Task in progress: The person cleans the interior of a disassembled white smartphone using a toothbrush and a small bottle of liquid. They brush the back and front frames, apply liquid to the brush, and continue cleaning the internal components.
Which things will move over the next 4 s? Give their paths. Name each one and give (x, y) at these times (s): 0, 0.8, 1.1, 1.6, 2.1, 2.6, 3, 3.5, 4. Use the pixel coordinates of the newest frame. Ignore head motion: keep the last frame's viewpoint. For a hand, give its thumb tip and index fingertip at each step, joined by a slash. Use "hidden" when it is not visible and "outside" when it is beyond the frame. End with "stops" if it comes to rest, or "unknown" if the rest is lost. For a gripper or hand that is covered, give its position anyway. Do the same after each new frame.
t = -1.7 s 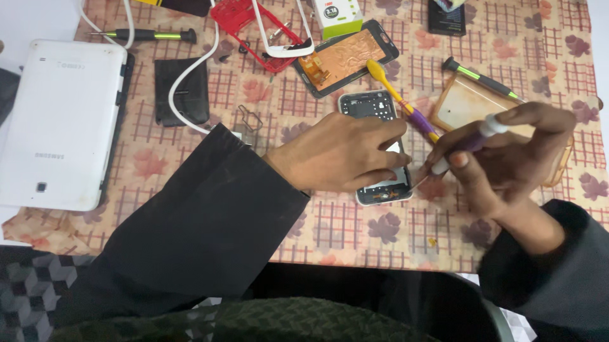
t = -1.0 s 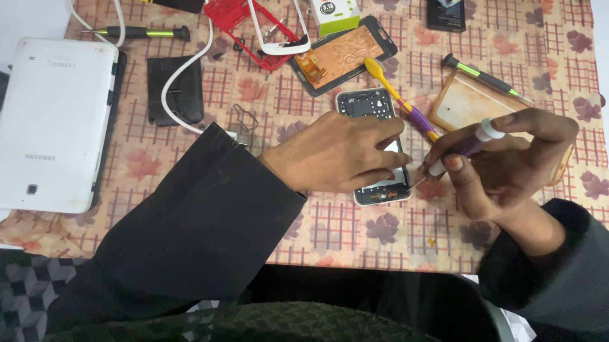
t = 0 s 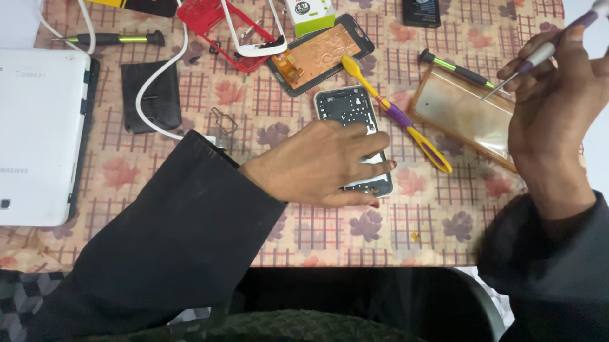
white disassembled smartphone: (353, 143) (343, 141) (342, 145) (374, 153) (358, 150) (369, 166) (366, 184) (370, 185) (365, 174)
purple and white screwdriver: (542, 54) (429, 89) (417, 126) (538, 57) (531, 40) (503, 79) (477, 89) (504, 95) (501, 95)
yellow and purple toothbrush: (396, 113) (396, 113) (391, 114) (500, 45) (509, 59) stops
left hand: (375, 208)/(383, 167) (379, 193)/(398, 173) (377, 197)/(375, 167) (383, 208)/(378, 173) (345, 146)/(365, 121) (367, 166)/(397, 127) (354, 173)/(410, 125) (372, 173)/(413, 117) (364, 158)/(405, 120)
right hand: (549, 50)/(573, 24) (431, 103)/(430, 66) (393, 137)/(403, 104) (511, 65)/(524, 53) (523, 44)/(520, 33) (494, 94)/(588, 36) (466, 99)/(539, 49) (493, 108)/(587, 52) (489, 103)/(577, 59)

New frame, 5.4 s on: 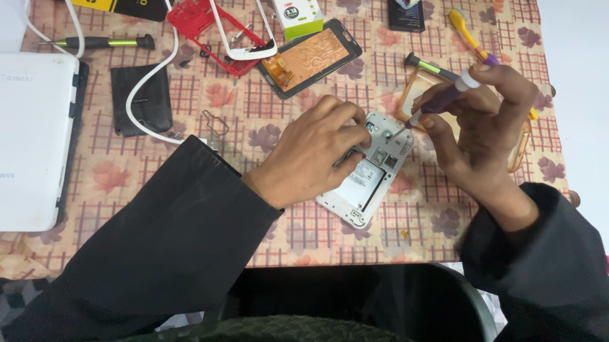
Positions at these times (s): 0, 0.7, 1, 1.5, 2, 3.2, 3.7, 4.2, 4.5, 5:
purple and white screwdriver: (435, 104) (437, 105) (440, 105) (439, 103) (440, 103) (437, 101) (434, 102) (459, 81) (460, 78) (464, 74)
left hand: (359, 159)/(359, 146) (358, 160)/(362, 141) (360, 158)/(365, 141) (360, 159)/(365, 140) (359, 160)/(367, 141) (364, 158)/(366, 141) (365, 153)/(363, 141) (378, 151)/(383, 138) (378, 143)/(387, 134) (388, 139)/(386, 135)
right hand: (424, 112)/(474, 75) (435, 115)/(477, 78) (444, 113)/(485, 77) (439, 111)/(479, 76) (435, 116)/(476, 76) (432, 113)/(476, 69) (427, 115)/(477, 71) (456, 84)/(514, 55) (459, 84)/(512, 53) (459, 80)/(524, 45)

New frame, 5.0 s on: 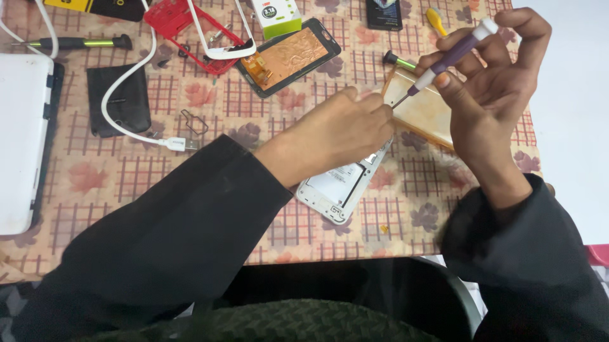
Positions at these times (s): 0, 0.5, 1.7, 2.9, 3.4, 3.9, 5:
left hand: (371, 133)/(369, 129) (371, 133)/(369, 126) (360, 132)/(368, 121) (358, 132)/(370, 121) (369, 130)/(372, 121) (356, 122)/(364, 105) (358, 128)/(375, 108)
right hand: (435, 73)/(493, 37) (437, 73)/(495, 36) (429, 75)/(486, 32) (431, 75)/(487, 31) (427, 82)/(480, 32) (432, 78)/(486, 33) (431, 80)/(494, 29)

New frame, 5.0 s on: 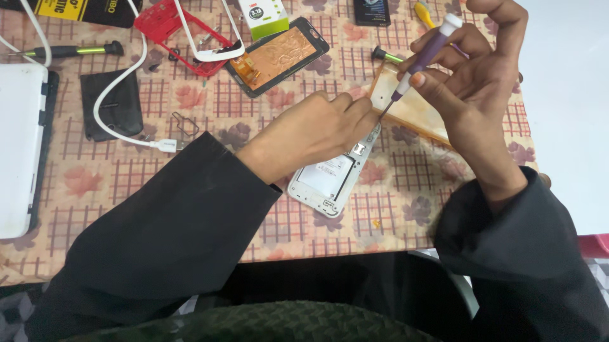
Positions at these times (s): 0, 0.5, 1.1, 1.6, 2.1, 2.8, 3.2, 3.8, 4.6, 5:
white disassembled smartphone: (336, 161) (335, 161) (336, 162) (336, 155) (346, 137) (338, 135) (339, 134) (343, 134) stops
purple and white screwdriver: (419, 66) (425, 77) (411, 114) (448, 60) (408, 108) (372, 146) (368, 149) (375, 152) (371, 159) (376, 146)
left hand: (347, 127)/(363, 106) (350, 108)/(349, 99) (365, 117)/(366, 101) (348, 153)/(357, 93) (344, 127)/(334, 74) (338, 118)/(325, 82) (339, 117)/(326, 81) (343, 118)/(329, 81) stops
right hand: (416, 77)/(473, 24) (413, 90)/(415, 59) (382, 116)/(393, 65) (437, 62)/(453, 23) (405, 116)/(441, 66) (371, 154)/(402, 115) (364, 161)/(398, 121) (364, 172)/(416, 126) (365, 176)/(402, 134) (368, 162)/(417, 119)

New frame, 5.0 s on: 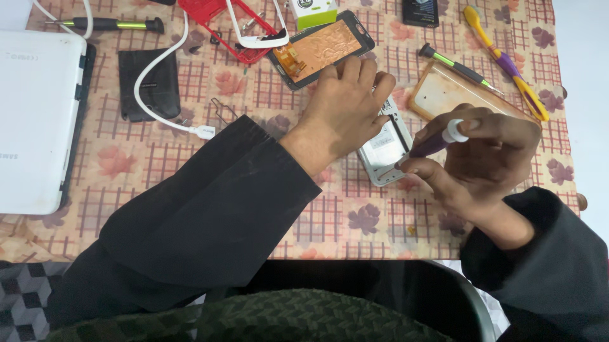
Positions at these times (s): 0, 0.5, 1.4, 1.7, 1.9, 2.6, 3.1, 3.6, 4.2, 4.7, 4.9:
purple and white screwdriver: (422, 150) (423, 152) (423, 150) (419, 151) (420, 152) (421, 152) (476, 117) (477, 94) (466, 99) (466, 102) (464, 173)
left hand: (382, 117)/(374, 79) (382, 118)/(375, 80) (378, 130)/(382, 76) (355, 198)/(406, 160) (361, 201)/(402, 167) (360, 200)/(402, 167) (367, 173)/(371, 164) (372, 176)/(379, 176) (370, 156)/(360, 162) (366, 160)/(364, 162) (369, 172)/(383, 159)
right hand: (409, 165)/(472, 127) (411, 167)/(468, 127) (430, 161)/(473, 118) (428, 155)/(465, 119) (428, 169)/(469, 125) (437, 164)/(474, 125) (487, 113)/(545, 74) (484, 94)/(535, 63) (469, 88)/(518, 60) (459, 94)/(520, 60) (444, 178)/(480, 171)

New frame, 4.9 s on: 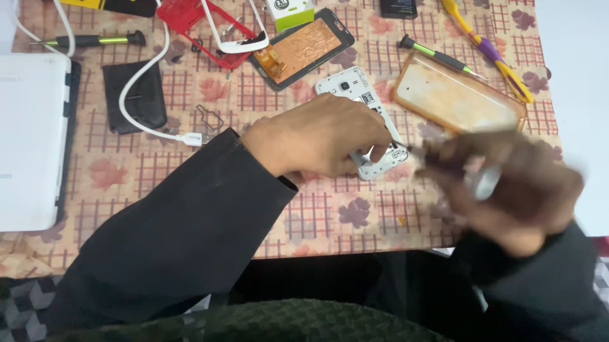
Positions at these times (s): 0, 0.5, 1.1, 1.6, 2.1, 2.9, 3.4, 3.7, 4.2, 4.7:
purple and white screwdriver: (447, 166) (387, 244) (381, 237) (392, 236) (407, 228) (410, 158) (408, 162) stops
left hand: (356, 170)/(369, 156) (353, 175)/(362, 164) (353, 177)/(379, 166) (355, 177)/(381, 165) (355, 177)/(384, 164) (342, 175)/(374, 167) (348, 174)/(372, 165) (350, 175)/(372, 165) (348, 174)/(375, 165) (344, 168)/(376, 167)
right hand: (429, 172)/(463, 164) (369, 261)/(397, 270) (365, 252)/(391, 260) (375, 240)/(411, 252) (398, 229)/(440, 241) (392, 152)/(456, 120) (386, 163)/(453, 138) (387, 163)/(456, 139) (384, 164)/(455, 140) (402, 168)/(453, 148)

